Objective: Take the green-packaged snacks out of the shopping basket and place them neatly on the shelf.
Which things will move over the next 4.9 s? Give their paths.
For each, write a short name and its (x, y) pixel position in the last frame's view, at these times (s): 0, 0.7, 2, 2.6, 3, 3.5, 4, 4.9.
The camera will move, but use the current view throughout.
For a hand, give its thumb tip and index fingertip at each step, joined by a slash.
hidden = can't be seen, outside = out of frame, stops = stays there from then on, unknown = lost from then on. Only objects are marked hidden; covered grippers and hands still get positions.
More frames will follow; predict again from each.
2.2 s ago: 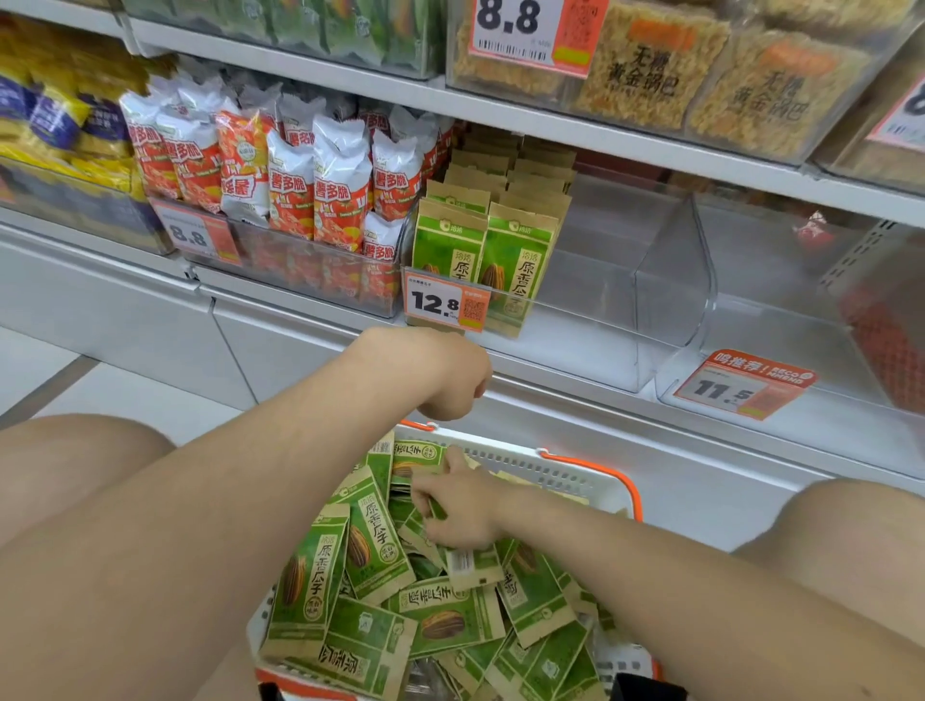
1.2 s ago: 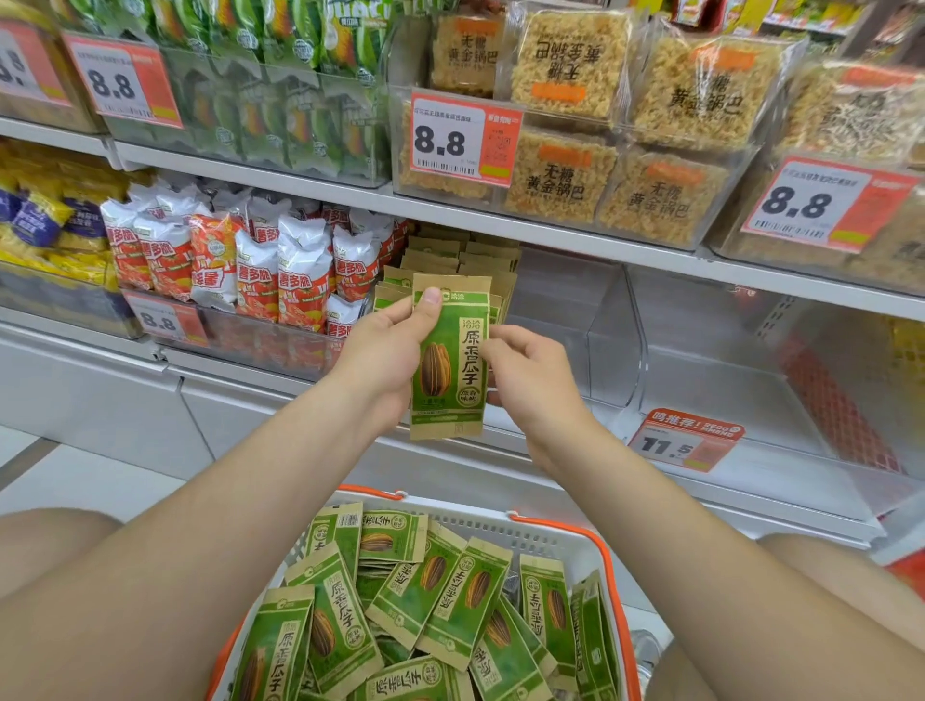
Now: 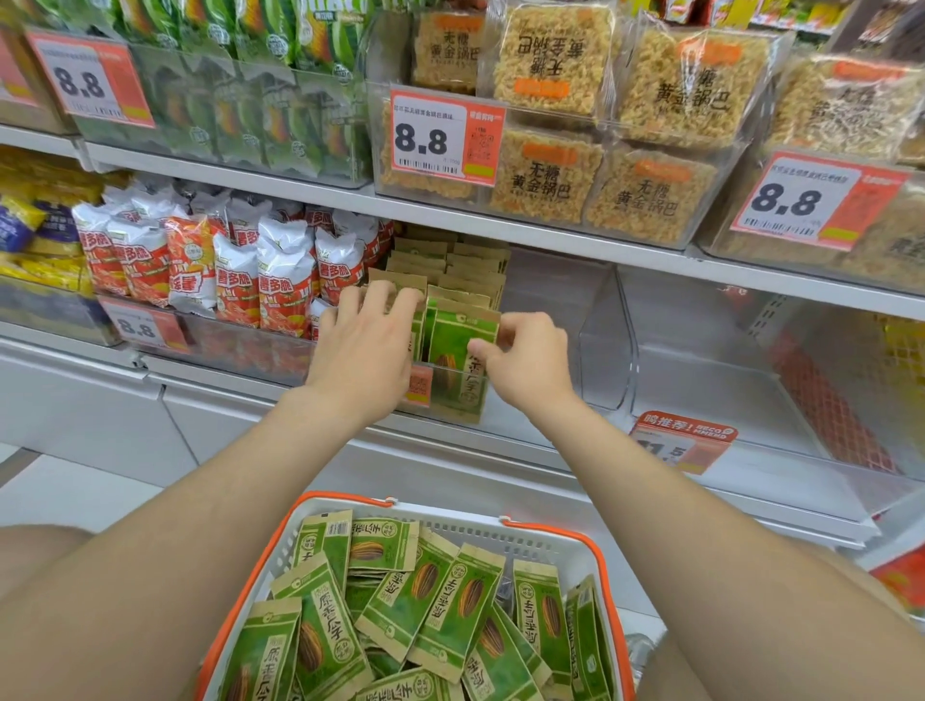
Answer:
green sunflower seed packet: hidden hidden (414, 582) (472, 472) (495, 368) (542, 370) (530, 302) (530, 287)
left hand: (398, 350)/(415, 294) (442, 398)/(422, 398) (437, 509)/(430, 508) (480, 390)/(482, 400) (437, 323)/(434, 335) (474, 304)/(464, 344) (497, 361)/(465, 291) (492, 353)/(465, 294)
right hand: (472, 339)/(488, 354) (475, 380)/(477, 371) (468, 520)/(459, 520) (478, 423)/(483, 416) (504, 369)/(514, 352) (503, 348)/(498, 354) (527, 312)/(558, 294) (513, 338)/(511, 291)

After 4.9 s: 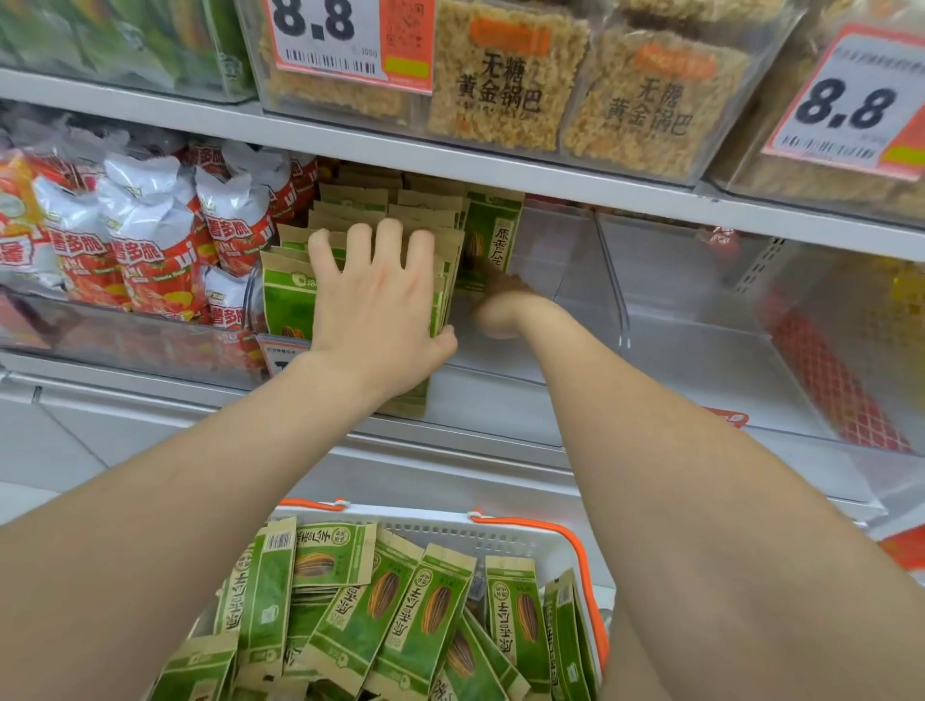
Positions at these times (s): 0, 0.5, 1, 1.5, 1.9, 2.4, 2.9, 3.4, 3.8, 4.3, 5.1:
green sunflower seed packet: (491, 243) (517, 255) (517, 255) (517, 255) (517, 255) (517, 255) (517, 255) (517, 255) (517, 255) (517, 255) hidden
green sunflower seed packet: (423, 622) (423, 622) (422, 636) (438, 580) (450, 539) (502, 321) (487, 285) (488, 267) (488, 259) (500, 265) (487, 251)
left hand: (448, 331)/(409, 255) (420, 333)/(397, 289) (403, 629)/(408, 583) outside/(465, 602) (404, 551)/(419, 526) (423, 337)/(417, 282) (448, 329)/(430, 257) (452, 328)/(424, 269) stops
right hand: (477, 307)/(473, 250) (491, 307)/(484, 305) (451, 561)/(454, 567) (447, 526)/(451, 539) (469, 515)/(471, 521) (516, 291)/(521, 269) (500, 268)/(517, 248) (482, 277)/(547, 211) (484, 255)/(521, 210) (444, 284)/(539, 222) (496, 260)/(502, 279)

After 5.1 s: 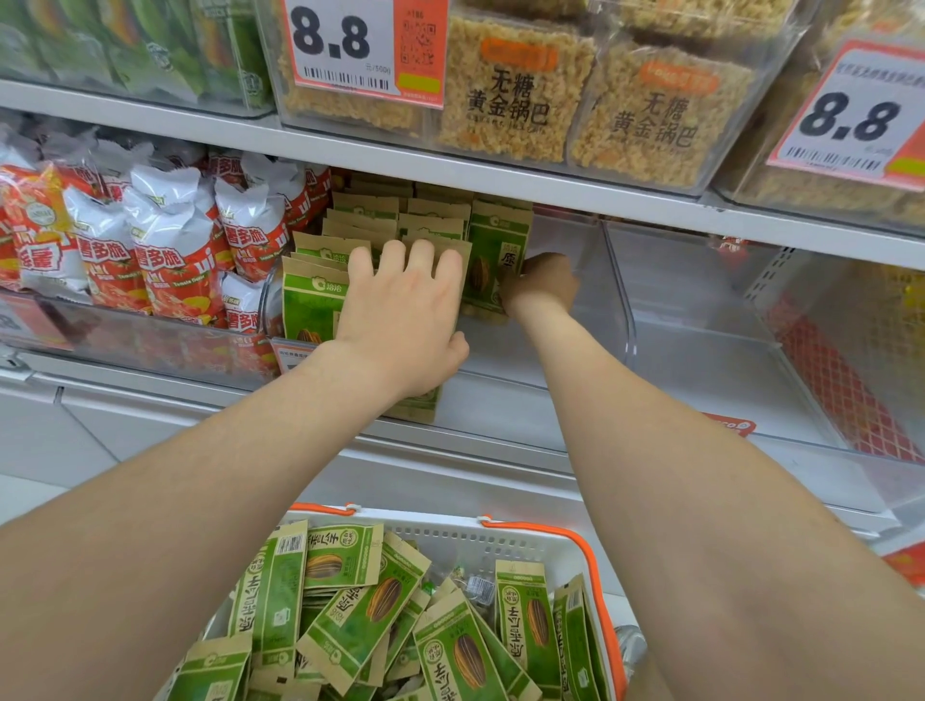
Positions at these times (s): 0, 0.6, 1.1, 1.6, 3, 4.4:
green sunflower seed packet: (496, 257) (496, 255) (497, 266) (501, 355) (501, 355) hidden
green sunflower seed packet: hidden hidden hidden hidden (475, 488) (487, 331)
left hand: (461, 330)/(439, 275) (474, 339)/(439, 269) (444, 355)/(441, 302) (446, 601)/(426, 583) (497, 416)/(509, 416) (440, 321)/(425, 290)
right hand: (504, 266)/(510, 285) (488, 305)/(484, 281) (508, 330)/(498, 326) (497, 521)/(492, 522) (498, 402)/(503, 414) (482, 316)/(493, 320)

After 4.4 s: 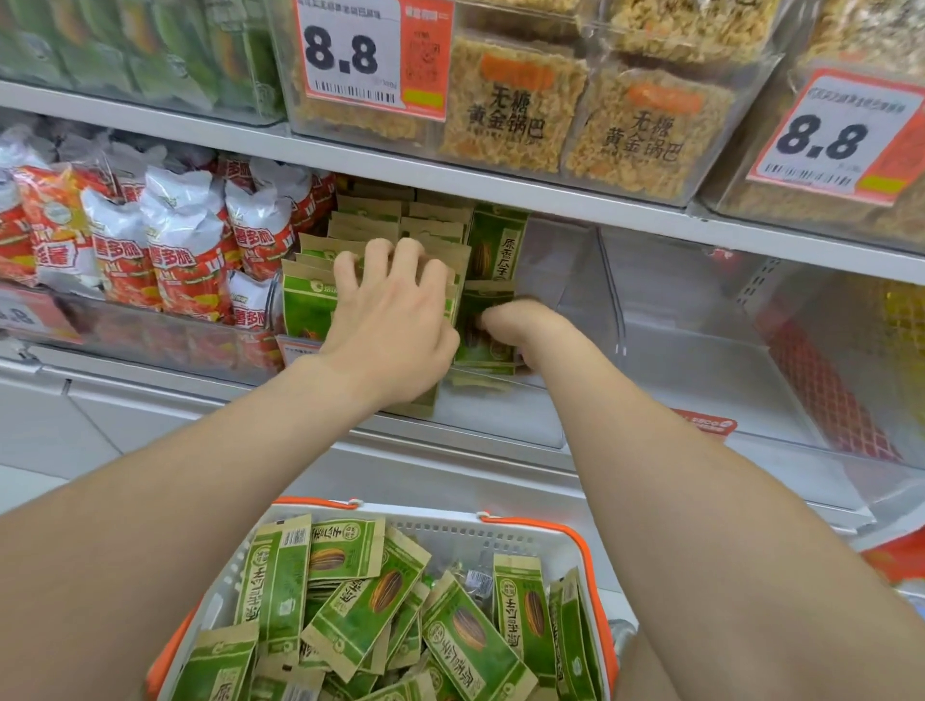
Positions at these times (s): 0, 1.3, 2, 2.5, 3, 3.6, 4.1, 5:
green sunflower seed packet: (484, 331) (495, 262) (493, 262) (494, 260) (495, 271) stops
green sunflower seed packet: (476, 642) (476, 642) (476, 642) (476, 642) (476, 642) (465, 643) (461, 615) (443, 436)
left hand: (439, 321)/(425, 291) (445, 324)/(436, 292) (445, 322)/(443, 289) (442, 333)/(447, 280) (439, 436)/(418, 431) (455, 577)/(452, 552) (406, 543)/(422, 539) (468, 361)/(487, 377)
right hand: (479, 317)/(490, 320) (475, 272)/(520, 252) (474, 264)/(509, 258) (482, 302)/(499, 304) (482, 445)/(473, 458) outside/(472, 617) (496, 588)/(497, 588) (478, 374)/(491, 399)

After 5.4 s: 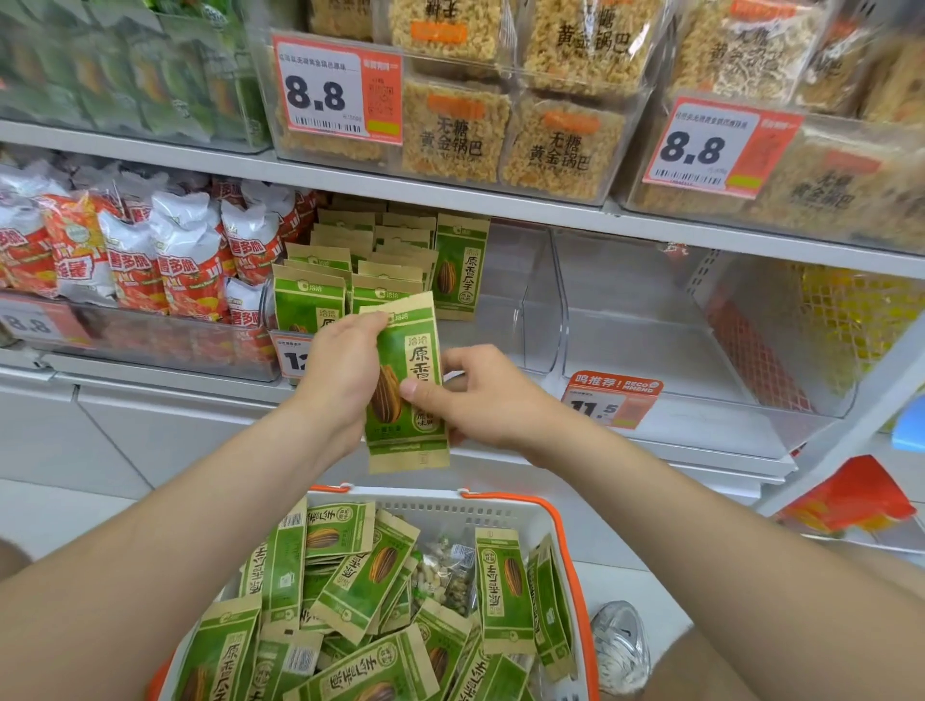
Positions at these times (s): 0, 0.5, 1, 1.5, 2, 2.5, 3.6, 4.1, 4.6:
green sunflower seed packet: (402, 383) (475, 285) (457, 268) (454, 272) (452, 285) (452, 264) (448, 286) (440, 292) (447, 377)
left hand: (385, 317)/(405, 322) (391, 339)/(402, 316) (399, 349)/(424, 335) (391, 351)/(428, 337) (405, 357)/(413, 342) (416, 349)/(418, 336) (413, 363)/(417, 342) (419, 379)/(403, 368) (396, 548)/(385, 535)
right hand: (406, 380)/(413, 389) (489, 264)/(486, 289) (473, 290)/(487, 275) (469, 302)/(501, 283) (458, 334)/(437, 322) (460, 311)/(449, 297) (460, 324)/(450, 321) (463, 304)/(450, 313) (479, 511)/(487, 520)

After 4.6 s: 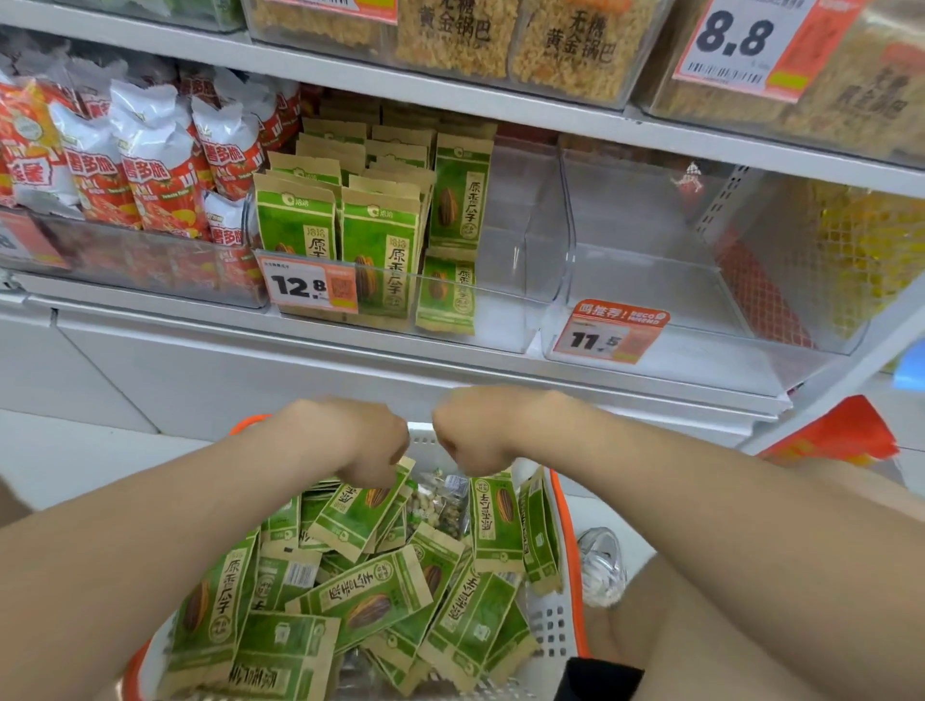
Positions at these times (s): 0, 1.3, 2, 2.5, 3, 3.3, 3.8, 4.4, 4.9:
green sunflower seed packet: (447, 290) (447, 290) (447, 290) (447, 290) (447, 290) (447, 290) (447, 290) (447, 290) (432, 183)
green sunflower seed packet: (361, 600) (381, 434) (409, 253) (404, 269) (403, 287) (389, 277) (472, 222) (444, 261) (458, 209)
left hand: (392, 474)/(381, 463) (430, 420)/(399, 406) (399, 230)/(356, 227) (377, 218)/(404, 244) (408, 226)/(425, 237) (373, 212)/(391, 218) (380, 243)/(388, 218) (390, 244)/(407, 239) (391, 242)/(409, 241)
right hand: (475, 440)/(483, 447) (409, 369)/(427, 354) (469, 212)/(467, 246) (437, 212)/(444, 253) (431, 220)/(453, 257) (382, 276)/(396, 283) (468, 209)/(488, 229) (430, 285)/(446, 283) (442, 239)/(459, 231)

